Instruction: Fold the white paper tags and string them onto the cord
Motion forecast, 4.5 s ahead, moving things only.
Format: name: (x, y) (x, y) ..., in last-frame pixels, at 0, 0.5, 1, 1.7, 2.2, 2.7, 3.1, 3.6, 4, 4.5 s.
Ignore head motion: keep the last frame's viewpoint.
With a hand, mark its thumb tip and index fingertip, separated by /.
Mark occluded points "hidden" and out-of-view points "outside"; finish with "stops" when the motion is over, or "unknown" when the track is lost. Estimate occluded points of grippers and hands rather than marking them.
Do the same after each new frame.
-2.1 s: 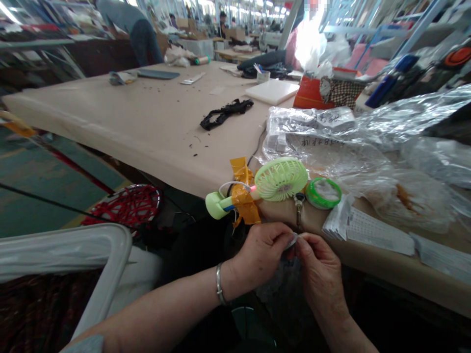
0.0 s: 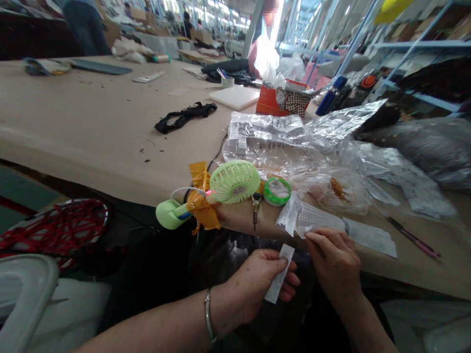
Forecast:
white paper tags: (280, 274) (285, 281) (287, 291) (279, 290) (276, 290) (272, 292) (272, 298) (275, 318) (269, 301) (265, 297)
left hand: (291, 259)/(296, 270) (295, 266)/(301, 274) (308, 277)/(305, 280) (291, 268)/(293, 280) (291, 277)/(287, 278) (289, 277)/(288, 283) (286, 277)/(294, 291) (294, 301)/(290, 324) (287, 286)/(283, 306) (279, 280)/(281, 294)
right hand: (309, 238)/(306, 237) (295, 291)/(288, 299) (296, 304)/(288, 311) (368, 257)/(364, 254) (280, 300)/(270, 303) (278, 308)/(267, 312) (300, 300)/(301, 279) (290, 307)/(277, 294) (285, 291)/(282, 263) (281, 278)/(278, 265)

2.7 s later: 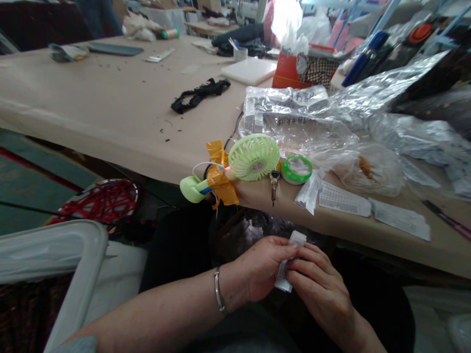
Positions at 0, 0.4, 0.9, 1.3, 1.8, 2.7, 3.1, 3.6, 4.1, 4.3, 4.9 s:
white paper tags: (289, 261) (289, 265) (292, 282) (286, 268) (282, 264) (267, 214) (269, 207) (270, 209) (268, 219) (264, 226) hidden
left hand: (307, 248)/(306, 254) (305, 248)/(311, 261) (313, 269)/(307, 288) (305, 255)/(300, 272) (297, 250)/(298, 263) (266, 215)/(270, 224) (267, 205)/(267, 221) (267, 207)/(269, 221) (264, 215)/(267, 227) (262, 222)/(263, 237) (295, 228)/(298, 238)
right hand: (294, 275)/(284, 277) (317, 269)/(319, 251) (307, 274)/(293, 263) (302, 261)/(299, 237) (298, 249)/(295, 239) (271, 216)/(270, 222) (273, 209)/(272, 211) (272, 212)/(272, 213) (280, 230)/(277, 226) (315, 239)/(310, 234) (312, 231)/(308, 230)

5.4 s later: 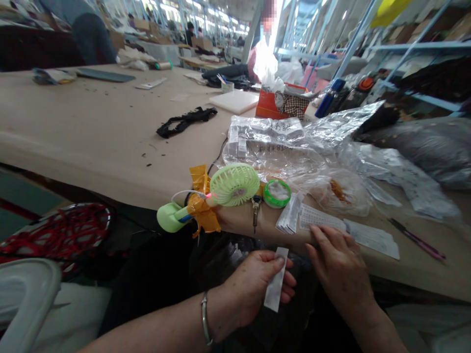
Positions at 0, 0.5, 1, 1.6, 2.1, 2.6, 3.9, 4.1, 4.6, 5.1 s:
white paper tags: (276, 279) (280, 281) (283, 285) (277, 292) (274, 295) (271, 291) (262, 299) (262, 298) (258, 290) (251, 240)
left hand: (286, 257)/(290, 265) (286, 259)/(297, 270) (294, 266)/(300, 273) (294, 269)/(293, 282) (289, 272)/(290, 285) (287, 276)/(283, 277) (283, 280)/(282, 293) (281, 277)/(279, 293) (272, 272)/(272, 291) (249, 244)/(254, 254)
right hand: (310, 246)/(311, 229) (320, 243)/(317, 243) (290, 296)/(283, 302) (346, 255)/(363, 234) (365, 259)/(359, 250) (278, 304)/(266, 307) (278, 280)/(270, 263) (278, 279)/(274, 257) (269, 269)/(272, 273) (254, 242)/(256, 246)

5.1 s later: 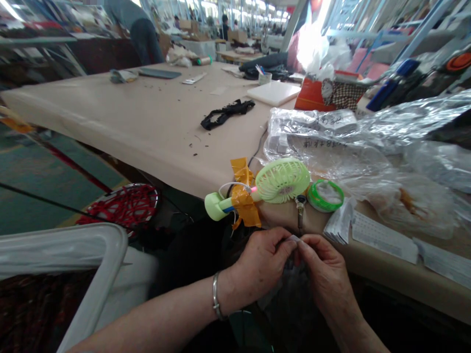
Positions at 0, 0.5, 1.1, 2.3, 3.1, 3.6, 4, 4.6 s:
left hand: (293, 243)/(298, 255) (294, 231)/(292, 247) (295, 237)/(294, 255) unknown
right hand: (298, 242)/(298, 247) (300, 236)/(300, 235) (302, 239)/(300, 243) (375, 234)/(373, 218) (377, 247)/(378, 242) (408, 263)/(399, 264) (359, 260)/(363, 240) (358, 251)/(351, 247)

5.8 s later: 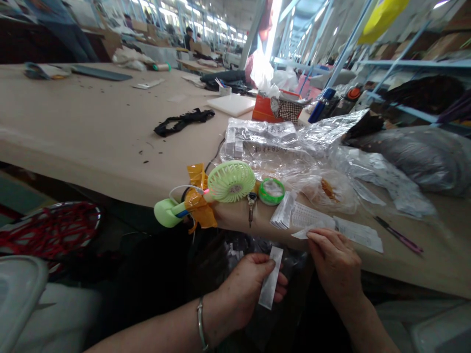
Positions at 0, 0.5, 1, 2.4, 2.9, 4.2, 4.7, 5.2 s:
white paper tags: (270, 277) (277, 278) (272, 279) (263, 276) (264, 279) (258, 313) (256, 314) (251, 269)
left hand: (278, 260)/(280, 265) (287, 256)/(292, 265) (282, 258)/(287, 268) (277, 258)/(270, 264) (275, 260)/(280, 271) (275, 293)/(277, 307) (271, 292)/(272, 306) (255, 267)/(257, 286)
right hand: (312, 239)/(308, 237) (284, 285)/(275, 287) (306, 274)/(300, 261) (269, 291)/(258, 293) (283, 289)/(283, 274) (274, 293)/(266, 273) (272, 293)/(270, 270) (256, 262)/(258, 268)

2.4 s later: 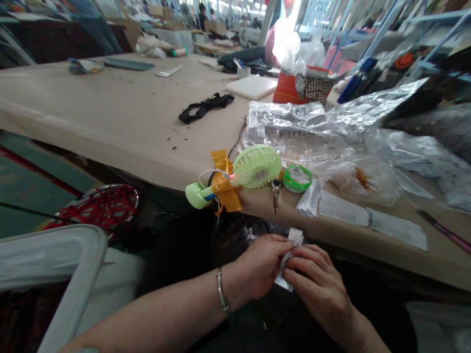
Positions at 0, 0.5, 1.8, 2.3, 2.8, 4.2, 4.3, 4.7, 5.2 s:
white paper tags: (288, 259) (289, 262) (283, 292) (280, 292) (274, 252) (272, 215) (273, 216) (268, 229) hidden
left hand: (303, 244)/(295, 249) (301, 246)/(305, 256) (301, 276)/(302, 289) (296, 274)/(296, 287) (279, 250)/(281, 268) (270, 214)/(267, 228) (270, 216)/(267, 230) (264, 225)/(268, 233) (270, 250)/(274, 256)
right hand: (294, 273)/(283, 275) (308, 273)/(310, 260) (297, 276)/(290, 257) (295, 276)/(293, 255) (280, 246)/(281, 252) (276, 219)/(276, 219) (276, 219)/(275, 221) (301, 237)/(300, 229) (316, 223)/(310, 214)

